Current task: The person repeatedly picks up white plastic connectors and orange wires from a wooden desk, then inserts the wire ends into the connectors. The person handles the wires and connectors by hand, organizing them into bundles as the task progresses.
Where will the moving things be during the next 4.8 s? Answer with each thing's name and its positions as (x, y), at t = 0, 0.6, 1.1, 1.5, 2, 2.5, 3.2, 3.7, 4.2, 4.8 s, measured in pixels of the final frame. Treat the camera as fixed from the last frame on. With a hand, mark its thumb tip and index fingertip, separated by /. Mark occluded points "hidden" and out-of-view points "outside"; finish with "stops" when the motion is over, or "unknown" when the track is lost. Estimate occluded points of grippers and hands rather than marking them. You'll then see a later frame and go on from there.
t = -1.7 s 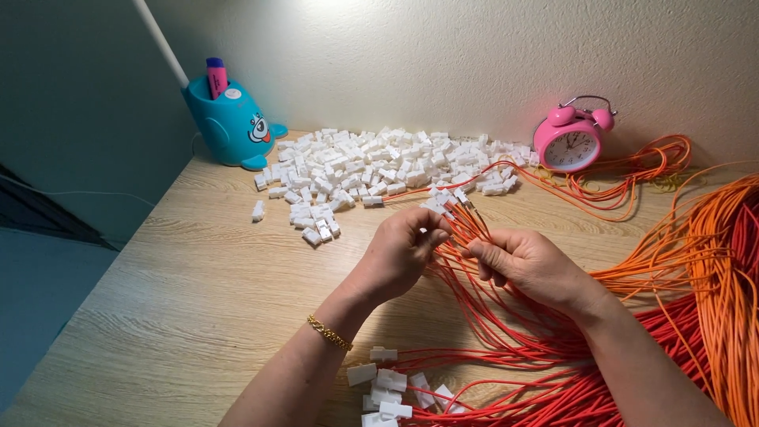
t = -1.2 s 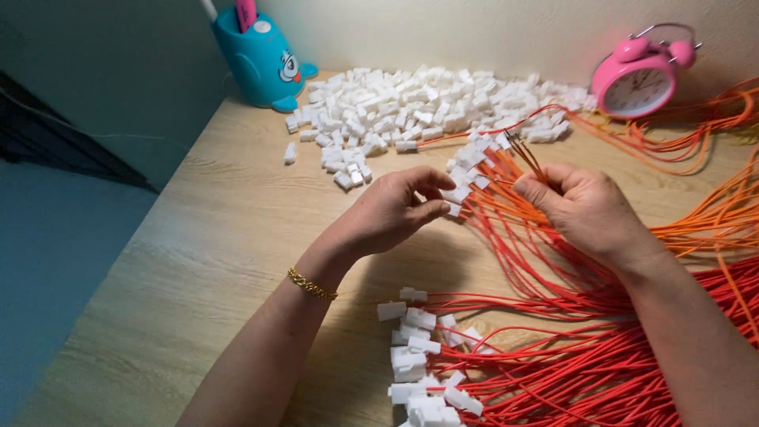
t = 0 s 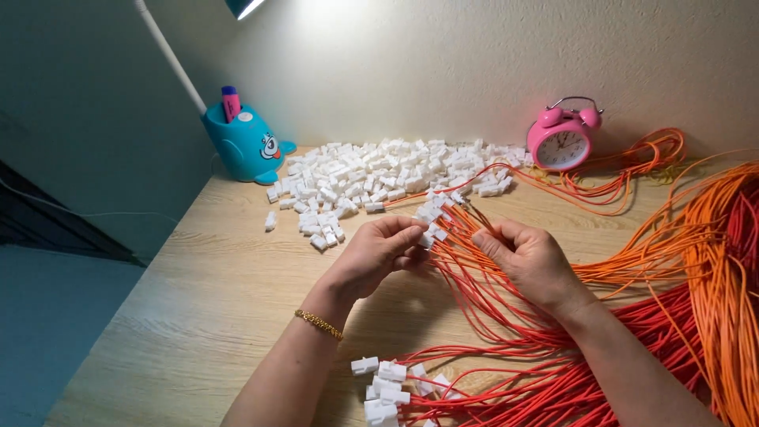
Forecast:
small bunch of orange wires: (486, 227) (479, 234) (479, 233) (480, 234) (478, 239) (477, 238) (472, 234) (466, 236) (478, 230) (460, 239)
white connector on red wire: (425, 241) (431, 236) (432, 236) (435, 238) (440, 242) (442, 247) (447, 249) (440, 247) (437, 249) hidden
left hand: (422, 230)/(427, 227) (420, 234)/(426, 220) (419, 234)/(422, 213) (426, 236)/(427, 216) (433, 238)/(435, 221) (435, 244)/(438, 226) (440, 246)/(442, 227) (447, 236)/(444, 228) (441, 240)/(438, 233) (359, 383)/(366, 352)
right hand: (477, 235)/(473, 243) (474, 245)/(473, 250) (475, 245)/(477, 249) (472, 244)/(475, 247) (469, 250)/(473, 252) (468, 250)/(470, 249) (465, 243)/(463, 250) (460, 255)/(462, 266) (470, 238)/(471, 249) (454, 244)/(452, 247)

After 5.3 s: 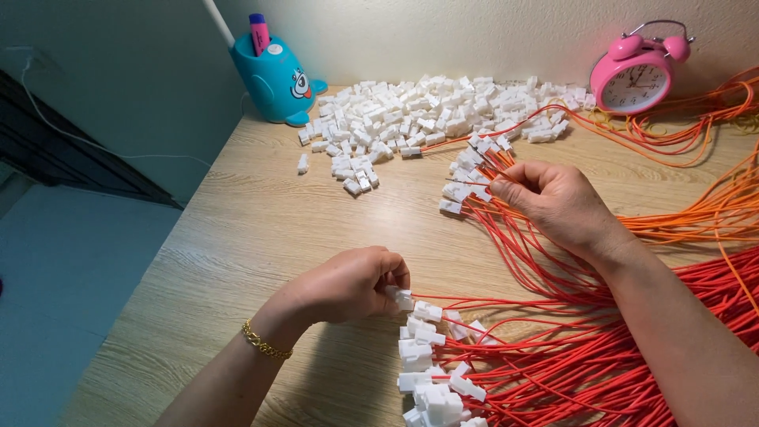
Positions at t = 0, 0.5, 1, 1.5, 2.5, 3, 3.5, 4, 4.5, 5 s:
small bunch of orange wires: (502, 174) (533, 165) (524, 179) (525, 184) (517, 186) (514, 184) (517, 173) (509, 178) (526, 174) (532, 178)
white connector on red wire: (401, 299) (444, 179) (452, 176) (460, 178) (466, 179) (471, 184) (459, 175) (465, 176) (474, 182) hidden
left hand: (396, 314)/(402, 290) (445, 169)/(451, 170) (447, 158)/(457, 173) (455, 158)/(463, 175) (464, 160)/(469, 177) (472, 163)/(474, 181) (453, 164)/(455, 168) (463, 160)/(464, 156) (467, 162)/(469, 157) (457, 184)/(460, 174)
right hand: (493, 184)/(491, 188) (516, 174)/(515, 171) (509, 185)/(512, 179) (511, 187)/(511, 184) (512, 195)/(506, 190) (506, 188)/(501, 183) (510, 167)/(499, 180) (500, 179)/(490, 186) (505, 183)/(505, 188) (504, 190)/(507, 191)

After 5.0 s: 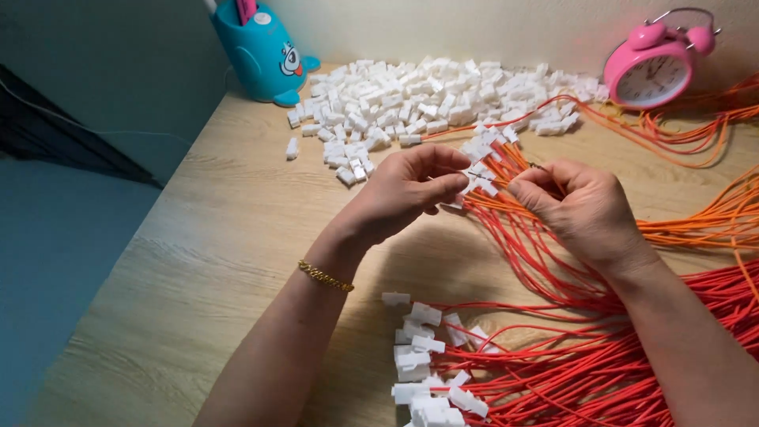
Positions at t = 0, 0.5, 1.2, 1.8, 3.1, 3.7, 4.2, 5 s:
small bunch of orange wires: (546, 176) (527, 183) (533, 182) (531, 179) (532, 187) (533, 195) (534, 199) (568, 152)
white connector on red wire: (395, 298) (401, 294) hidden hidden (460, 183) (471, 186) (478, 188) (456, 190)
left hand: (464, 180)/(469, 169) (407, 308)/(413, 298) (465, 298)/(453, 294) (491, 280)/(479, 268) (451, 176)/(464, 168) (463, 177)/(472, 172) (468, 181)/(479, 175) (449, 175)/(450, 158)
right hand: (514, 188)/(517, 189) (510, 191)/(513, 196) (515, 189)/(515, 185) (515, 185)/(514, 183) (512, 195)/(516, 188) (513, 197)/(515, 188) (511, 197)/(512, 190) (552, 152)/(538, 154)

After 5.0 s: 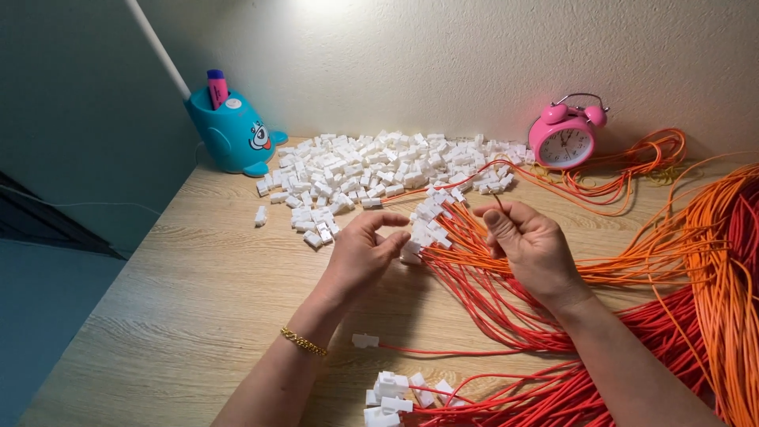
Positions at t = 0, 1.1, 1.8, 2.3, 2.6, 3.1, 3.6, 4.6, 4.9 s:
small bunch of orange wires: (500, 210) (483, 221) (480, 232) (478, 234) (476, 237) (463, 245) (461, 245) hidden hidden
white connector on red wire: (365, 340) (424, 232) (421, 230) (425, 232) (429, 233) (438, 237) (439, 240) hidden hidden
white connector on red wire: hidden hidden hidden hidden hidden hidden hidden (438, 411) (459, 375)
left hand: (405, 234)/(405, 218) (417, 227)/(423, 221) (411, 223)/(418, 219) (414, 225)/(419, 221) (420, 226)/(424, 223) (430, 232)/(432, 229) (432, 235)/(435, 233) (429, 326)/(444, 334) (428, 407)/(428, 414)
right hand: (487, 211)/(478, 212) (477, 216)/(466, 221) (471, 226)/(470, 241) (472, 234)/(475, 248) (469, 237)/(473, 250) (465, 242)/(468, 254) (459, 243)/(459, 253) (462, 380)/(463, 378) (506, 359)/(506, 364)

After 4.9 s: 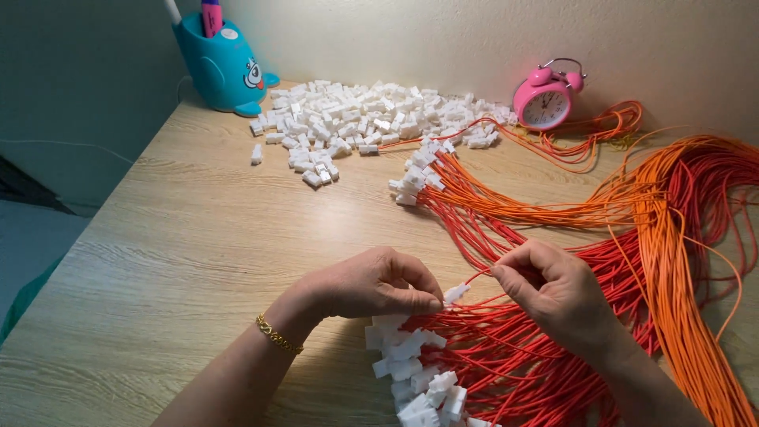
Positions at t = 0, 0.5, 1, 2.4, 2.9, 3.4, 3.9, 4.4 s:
white connector on red wire: (454, 293) (434, 243) (394, 285) stops
thick bundle of orange wires: (672, 297) (672, 297) (711, 356) outside outside outside outside outside
bunch of metal-tipped orange wires: hidden hidden hidden hidden hidden (700, 395) (712, 411) (692, 403)
left hand: (438, 305)/(435, 315) (452, 253)/(456, 235) (415, 251)/(416, 241) (691, 391)/(702, 371) (745, 352)/(731, 371) (715, 358)/(718, 366) (733, 356)/(742, 373) (731, 418)/(720, 411)
right hand: (499, 272)/(498, 277) (497, 249)/(492, 248) (745, 377)/(738, 369) (720, 370)/(689, 351) (736, 372)/(698, 346) (748, 371)/(717, 353) (746, 382)/(702, 344) outside/(743, 362)

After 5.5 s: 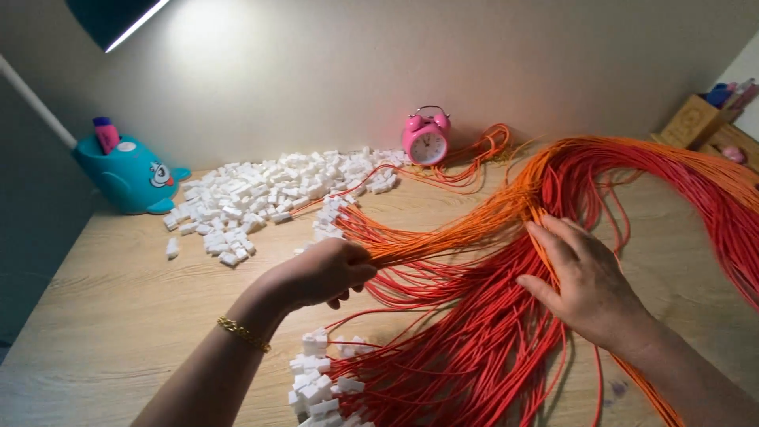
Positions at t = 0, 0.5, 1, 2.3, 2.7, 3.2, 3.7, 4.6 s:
white connector on red wire: (315, 339) (315, 339) (315, 339) (315, 339) (316, 307) (316, 268) (316, 231) (320, 225)
thick bundle of orange wires: (551, 267) (514, 238) stops
bunch of metal-tipped orange wires: (379, 255) (353, 240) (344, 239) (372, 230) (366, 231) (374, 214) (373, 217) (380, 214)
left hand: (369, 271)/(366, 283) (341, 244)/(332, 220) (313, 197)/(340, 187) (324, 271)/(319, 257) (332, 332)/(317, 330) (330, 259)/(325, 253) (306, 226)/(319, 220) (315, 225)/(315, 208)
right hand: (520, 286)/(526, 229) (347, 260)/(355, 262) (330, 258)/(330, 258) (354, 246)/(361, 254) (355, 241)/(362, 249) (356, 220)/(363, 230) (352, 229)/(356, 228) (359, 226)/(361, 224)

